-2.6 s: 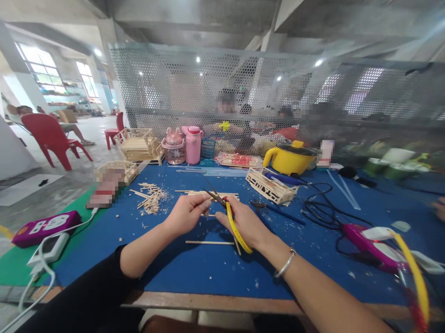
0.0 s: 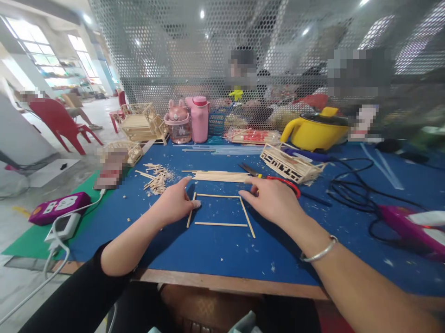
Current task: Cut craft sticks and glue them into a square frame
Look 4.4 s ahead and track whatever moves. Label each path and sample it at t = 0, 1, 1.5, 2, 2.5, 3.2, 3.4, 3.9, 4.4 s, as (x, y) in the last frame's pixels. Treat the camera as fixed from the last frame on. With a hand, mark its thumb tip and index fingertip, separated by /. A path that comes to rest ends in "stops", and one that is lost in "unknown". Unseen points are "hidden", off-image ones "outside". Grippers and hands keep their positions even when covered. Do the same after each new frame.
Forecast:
left hand: (200, 204)/(193, 178) (198, 203)/(195, 194) (198, 203)/(196, 192) (199, 202)/(197, 191) (196, 191)/(194, 190) (188, 184)/(184, 186) (188, 185)/(184, 188) (188, 185)/(184, 188) (187, 184)/(183, 184)
right hand: (242, 191)/(245, 187) (217, 225)/(216, 224) (216, 224)/(217, 228) (215, 225)/(217, 230) (231, 200)/(229, 199) (251, 215)/(245, 215) (250, 217)/(243, 218) (261, 183)/(258, 181) (256, 196)/(260, 198)

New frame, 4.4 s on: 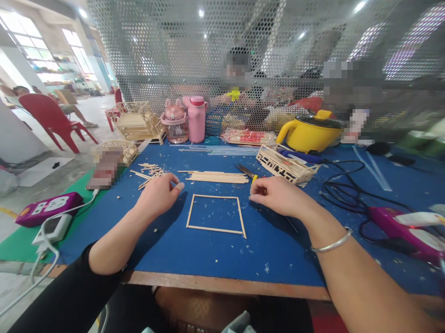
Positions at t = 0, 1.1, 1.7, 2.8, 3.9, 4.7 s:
blue-handled cutting pliers: (291, 218) (291, 218) (297, 208) hidden (285, 153) (244, 182)
short wooden craft stick: (241, 217) (241, 217) (240, 217) (253, 179) (208, 160) (222, 172)
left hand: (183, 184)/(179, 184) (205, 193)/(206, 182) (231, 200)/(235, 200) (254, 184)/(257, 189) (209, 164)/(212, 168) (223, 177)/(227, 181)
right hand: (251, 196)/(255, 199) (287, 192)/(288, 191) (309, 201)/(298, 197) unknown

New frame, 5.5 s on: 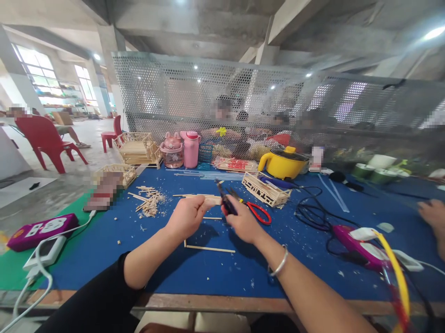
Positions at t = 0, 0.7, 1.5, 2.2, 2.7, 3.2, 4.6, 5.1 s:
scissors with yellow and red handles: (251, 209) (251, 209) (251, 209) (244, 207) (245, 203) (245, 199) (231, 218) (231, 218)
blue-handled cutting pliers: (227, 201) (252, 210) (281, 221) stops
short wooden craft stick: (211, 199) (200, 194) (215, 223) hidden hidden (209, 199) (209, 205) (210, 205)
long wooden craft stick: (210, 249) (210, 249) (206, 247) (212, 252) (207, 226) stops
left hand: (211, 199)/(204, 212) (202, 193)/(207, 198) (215, 207)/(211, 199) (223, 264)/(233, 243) (210, 227)/(216, 208) (211, 199)/(215, 206) (211, 205)/(217, 207) (211, 204)/(218, 204)

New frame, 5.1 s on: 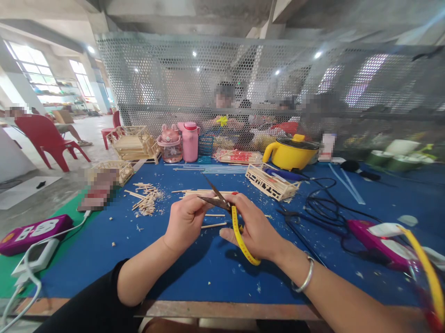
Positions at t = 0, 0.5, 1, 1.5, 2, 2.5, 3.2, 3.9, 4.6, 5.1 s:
scissors with yellow and red handles: (234, 219) (234, 221) (233, 220) (234, 221) (240, 208) (255, 200) (267, 207) stops
short wooden craft stick: (209, 203) (210, 204) (209, 202) (210, 202) (213, 199) (210, 214) (206, 217) (235, 232) (230, 230) (230, 228)
long wooden craft stick: (208, 227) (208, 227) (208, 227) (208, 227) (208, 227) (208, 227) (213, 231) (213, 231) (210, 240) (206, 239)
left hand: (210, 202)/(218, 202) (208, 203)/(218, 200) (209, 203)/(219, 198) (209, 204)/(219, 200) (213, 203)/(218, 201) (214, 199)/(211, 195) (213, 206)/(207, 198) (211, 230)/(210, 232) (213, 235)/(212, 234) (210, 210)/(209, 214)
right hand: (220, 231)/(219, 200) (219, 233)/(218, 202) (219, 224)/(220, 201) (220, 225)/(219, 203) (230, 207)/(233, 201) (244, 207)/(242, 202) (225, 228)/(227, 229) (235, 231)/(231, 222) (231, 225)/(229, 218) (232, 223)/(228, 217)

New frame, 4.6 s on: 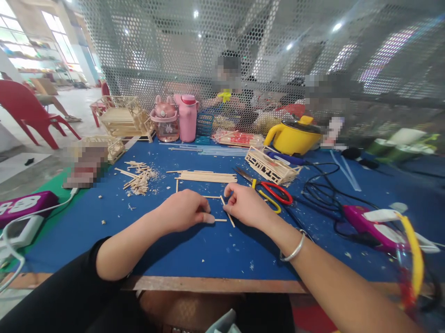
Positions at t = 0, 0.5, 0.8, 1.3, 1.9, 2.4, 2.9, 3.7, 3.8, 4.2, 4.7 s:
short wooden craft stick: (177, 186) (177, 186) (177, 186) (177, 186) (177, 186) (177, 186) (178, 190) (172, 203) (173, 202) (177, 200) (178, 199)
left hand: (210, 216)/(208, 214) (207, 191)/(206, 195) (208, 192)/(206, 195) (207, 190)/(209, 190) (205, 218)/(207, 224) (207, 206)/(204, 209) (183, 186)/(180, 178) (173, 198)/(175, 183) (175, 198)/(175, 184) (178, 198)/(178, 182) (180, 198)/(180, 182)
right hand: (228, 207)/(227, 200) (229, 205)/(226, 198) (228, 204)/(225, 197) (223, 204)/(224, 197) (223, 204)/(224, 198) (221, 203)/(226, 202) (232, 186)/(233, 186) (229, 193)/(229, 195) (228, 193)/(229, 196) (227, 195)/(227, 198) (234, 211)/(235, 215)

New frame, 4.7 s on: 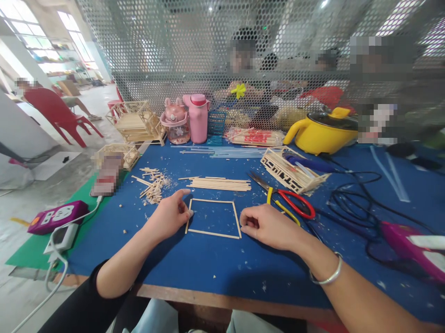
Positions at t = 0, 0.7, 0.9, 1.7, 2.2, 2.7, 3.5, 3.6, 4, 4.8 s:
short wooden craft stick: (188, 216) (188, 216) (187, 217) (188, 217) (186, 225) stops
left hand: (191, 211)/(191, 193) (190, 207)/(191, 192) (190, 208)/(191, 192) (192, 208)/(193, 192) (211, 204)/(211, 201) (210, 194)/(209, 198) (193, 184)/(195, 182) (188, 185)/(188, 185) (197, 200)/(197, 199) (196, 199)/(194, 196)
right hand: (246, 227)/(247, 232) (242, 208)/(237, 202) (238, 204)/(234, 201) (237, 203)/(233, 202) (236, 216)/(229, 217) (239, 209)/(230, 209) (243, 208)/(236, 207) (241, 207)/(237, 206) (235, 206)/(234, 208) (231, 206)/(231, 207)

